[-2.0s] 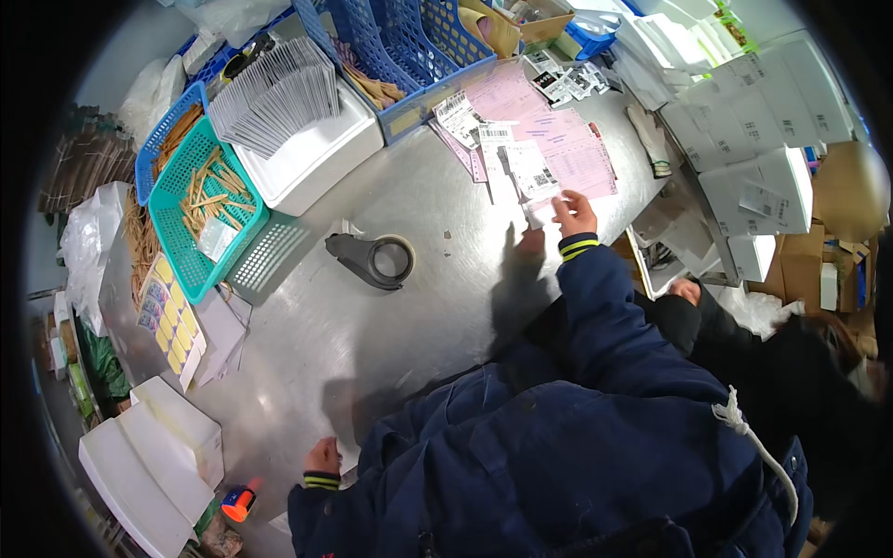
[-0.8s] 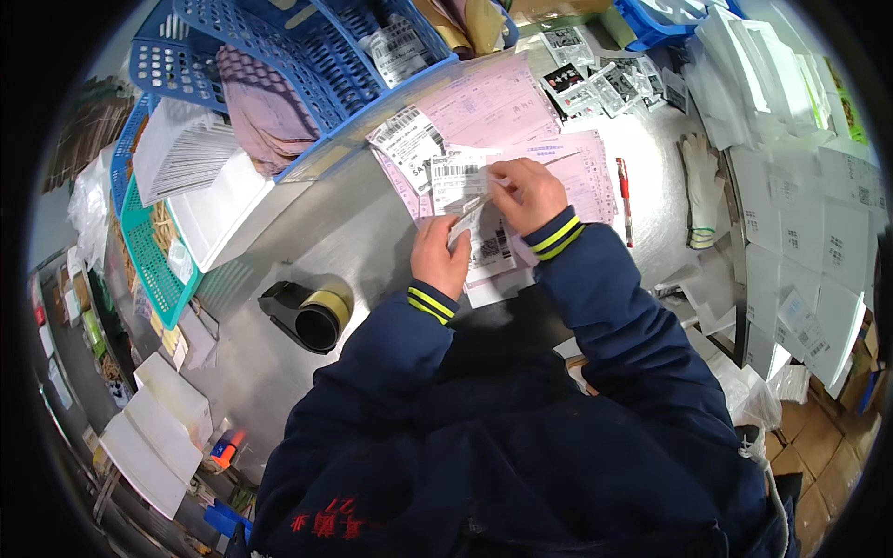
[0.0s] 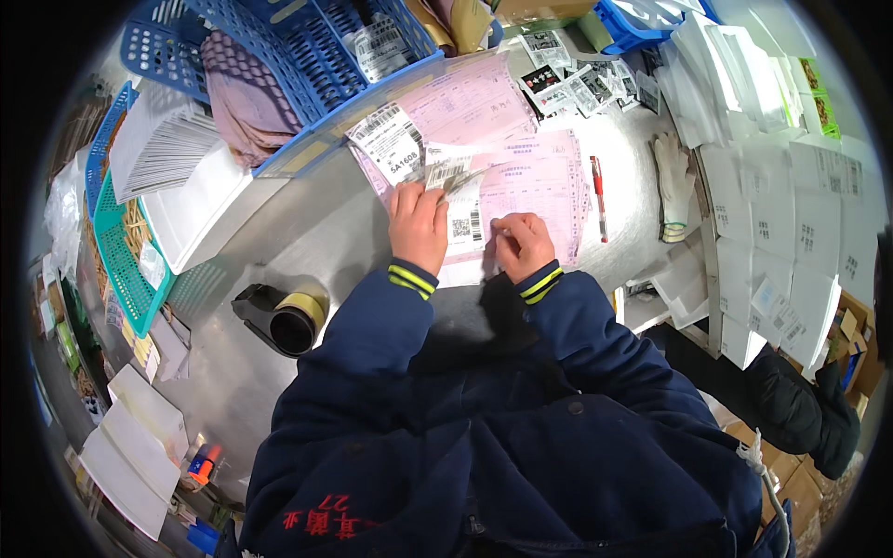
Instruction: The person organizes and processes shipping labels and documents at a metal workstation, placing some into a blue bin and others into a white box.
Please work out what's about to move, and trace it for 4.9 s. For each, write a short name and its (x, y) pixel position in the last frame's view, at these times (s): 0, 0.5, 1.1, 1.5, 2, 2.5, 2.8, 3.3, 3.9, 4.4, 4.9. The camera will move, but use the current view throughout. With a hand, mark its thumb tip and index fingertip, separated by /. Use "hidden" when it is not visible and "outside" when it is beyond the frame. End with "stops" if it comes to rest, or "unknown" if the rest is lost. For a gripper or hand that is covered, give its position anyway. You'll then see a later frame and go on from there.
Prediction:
small white label marked 5-7: hidden hidden hidden (461, 176) (461, 178) (461, 178) (457, 178) (454, 170) (496, 139) (533, 106) (645, 36)
pink invoice sheet: hidden hidden hidden (560, 160) (516, 173) (516, 173) (495, 195) (490, 191) (505, 176) (538, 142) (590, 59)
stack of pink forms with shipping labels: (481, 181) (514, 224) (482, 231) (486, 224) (506, 244) (494, 240) (488, 242) (489, 240) (505, 238) (513, 225) (532, 211)
left hand: (442, 207)/(441, 194) (462, 279)/(467, 258) (460, 261)/(456, 248) (455, 262)/(453, 249) (473, 271)/(470, 261) (459, 264)/(451, 249) (457, 263)/(455, 254) (456, 264)/(457, 251) (458, 270)/(461, 252) (448, 240)/(437, 225) (467, 228)/(471, 211)
right hand: (506, 238)/(500, 228) (557, 194)/(553, 184) (468, 171)/(458, 144) (486, 200)/(481, 189) (525, 246)/(516, 230) (497, 175)/(492, 154) (479, 183)/(474, 148) (468, 180)/(455, 149) (505, 130)/(497, 125) (545, 105)/(532, 94) (657, 42)/(650, 28)

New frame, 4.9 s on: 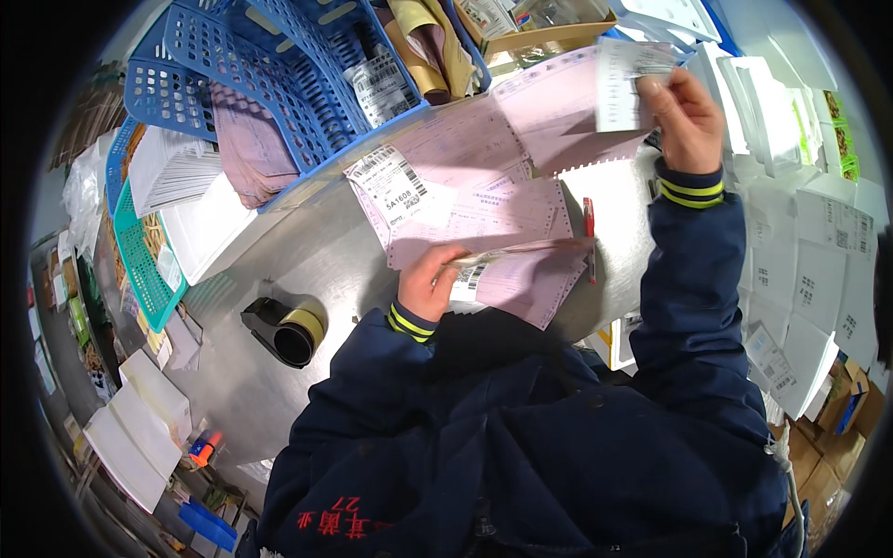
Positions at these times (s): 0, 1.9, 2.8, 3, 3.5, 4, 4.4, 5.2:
small white label marked 5-7: (632, 85) (632, 380) (714, 417) (713, 402) (680, 415) (647, 465) (642, 471) (610, 439)
pink invoice sheet: (572, 112) (577, 380) (689, 356) (604, 276) (541, 271) stops
stack of pink forms with shipping labels: (513, 257) (468, 230) stops
left hand: (453, 267)/(458, 251) (622, 373)/(633, 345) (714, 352)/(715, 338) (583, 250)/(577, 231) (662, 384)/(673, 340) (656, 449)/(659, 429) (648, 456)/(647, 438) (612, 434)/(620, 424)
right hand: (650, 87)/(644, 70) (637, 384)/(630, 373) (709, 422)/(705, 416) (709, 410)/(705, 403) (683, 425)/(678, 413) (671, 463)/(667, 446) (662, 468)/(656, 460) (618, 436)/(614, 436)

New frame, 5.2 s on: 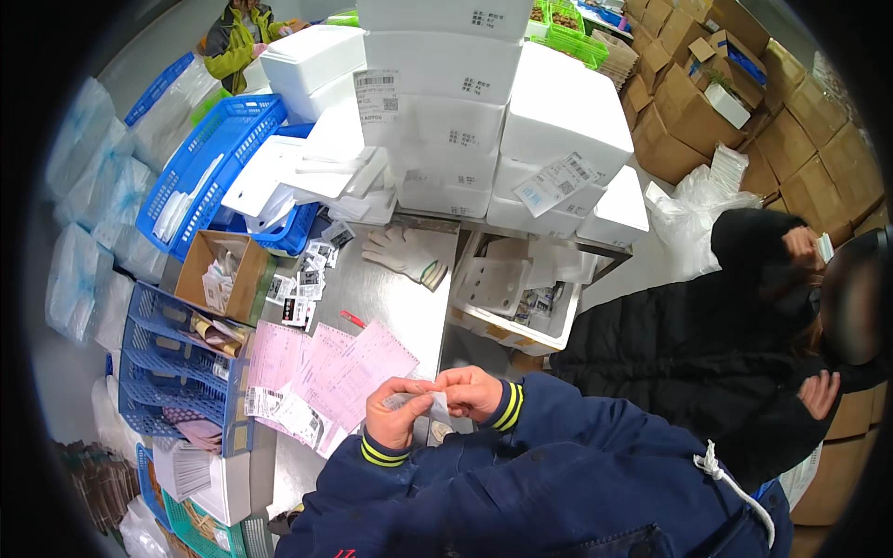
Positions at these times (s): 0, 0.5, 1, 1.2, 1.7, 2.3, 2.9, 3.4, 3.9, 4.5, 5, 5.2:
small white label marked 5-7: (424, 405) (439, 380) (453, 376) (458, 378) (459, 375) (457, 374) (419, 398) (424, 398) (377, 418) (378, 400) (484, 395) (530, 411)
left hand: (428, 400)/(418, 390) (445, 375)/(436, 369) (462, 375)/(454, 366) (469, 378)/(461, 365) (463, 372)/(460, 367) (461, 370)/(457, 363) (422, 394)/(417, 389) (424, 395)/(421, 387) (380, 415)/(373, 405) (376, 393)/(369, 382) (490, 389)/(486, 374) (532, 409)/(529, 392)
right hand: (440, 396)/(439, 400) (469, 367)/(460, 368) (478, 374)/(477, 372) (484, 371)/(484, 368) (476, 368)/(477, 365) (492, 344)/(491, 342) (497, 379)/(461, 390) (505, 412)/(493, 401) (404, 427)/(424, 416) (409, 373)/(435, 379) (572, 376)/(567, 391) (600, 393)/(599, 385)

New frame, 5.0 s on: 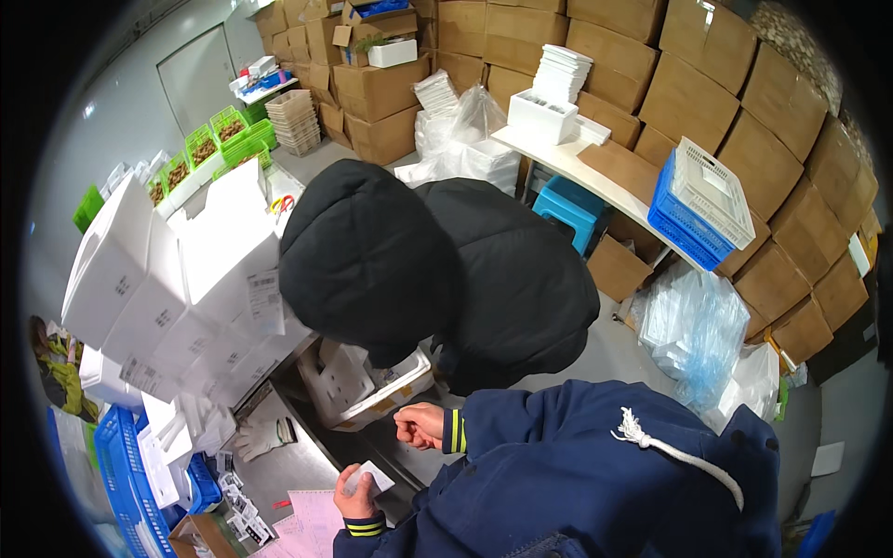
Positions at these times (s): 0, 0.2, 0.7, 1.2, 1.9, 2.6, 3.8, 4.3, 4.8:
white foam box: (106, 374) (106, 374) (106, 374) (96, 378) (108, 370) (125, 488) (262, 439) (280, 422) (332, 368)
small white label marked 5-7: (370, 480) (405, 460) (380, 521) outside outside outside outside (370, 552) (291, 539)
left hand: (366, 474)/(357, 466) (403, 459)/(391, 449) (374, 517)/(362, 516) outside outside outside outside (376, 555)/(335, 544) (294, 539)/(275, 524)
right hand: (395, 413)/(404, 427) (437, 396)/(430, 391) (343, 436)/(336, 436) (109, 402)/(120, 397) (105, 358)/(112, 356) (143, 459)/(152, 473) (332, 341)/(335, 359) (356, 332)/(357, 350) (409, 329)/(404, 337)

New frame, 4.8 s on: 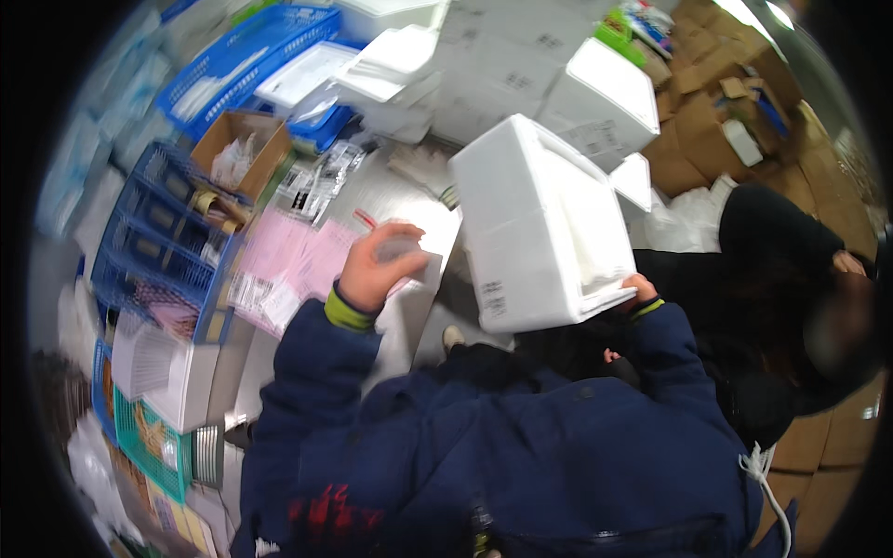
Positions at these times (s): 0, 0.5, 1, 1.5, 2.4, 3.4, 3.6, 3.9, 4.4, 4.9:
white foam box: (541, 226) (548, 273) (552, 286) (507, 306) (625, 175) (627, 84) stops
small white label marked 5-7: (410, 259) (449, 226) (452, 239) (393, 321) hidden (577, 80) stops
left hand: (421, 264)/(420, 234) (457, 226)/(459, 194) (460, 244)/(467, 202) (408, 326)/(397, 293) (518, 208)/(534, 170) (506, 103)/(506, 95) (426, 229)/(426, 228) (385, 330)/(387, 329) (364, 346)/(368, 346) (395, 311)/(397, 312)
right hand: (618, 284)/(605, 281) (631, 316)/(612, 308) (640, 315)/(623, 307) (590, 270)/(571, 268) (715, 154)/(704, 151) (710, 76)/(707, 76) (727, 108)/(720, 97) (518, 354)/(525, 355) (534, 378)/(534, 374) (527, 337)/(506, 328)

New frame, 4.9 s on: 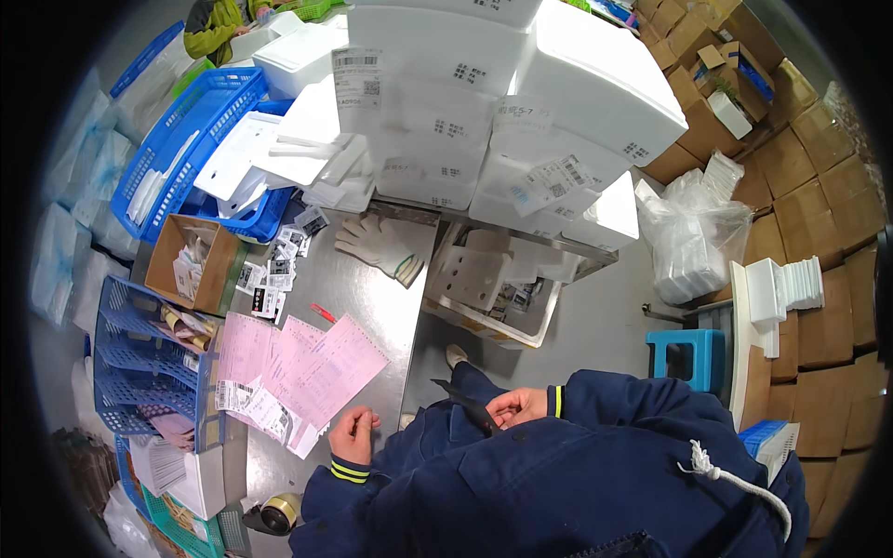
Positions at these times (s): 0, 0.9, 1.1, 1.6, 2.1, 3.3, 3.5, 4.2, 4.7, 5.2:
pink invoice sheet: (331, 370) (331, 370) (331, 370) (331, 370) (331, 370) (331, 370) (331, 370) (331, 370) (346, 364) (318, 383)
red pen: (324, 314) (324, 314) (324, 314) (321, 312) (354, 448) (363, 378) (367, 368) (343, 394) (365, 336) (363, 319)
red pen cap: (321, 311) (321, 311) (321, 311) (316, 311) (339, 455) (362, 403) (361, 403) (339, 421) (366, 362) (373, 343)
left hand: (365, 414)/(369, 412) (411, 381)/(413, 380) (398, 407)/(400, 402) (374, 476)/(376, 472) (363, 458)/(336, 444) (378, 409)/(369, 407) (376, 408)/(368, 408) (365, 424)/(355, 422) (306, 385)/(281, 384) (290, 406)/(281, 401)
right hand: (502, 428)/(481, 419) (523, 384)/(507, 376) (516, 382)/(498, 375) (338, 310)/(340, 292) (358, 429)/(353, 437) (366, 382)/(363, 378) (372, 371)/(370, 368) (354, 401)/(359, 404) (371, 329)/(375, 342) (370, 322)/(367, 328)

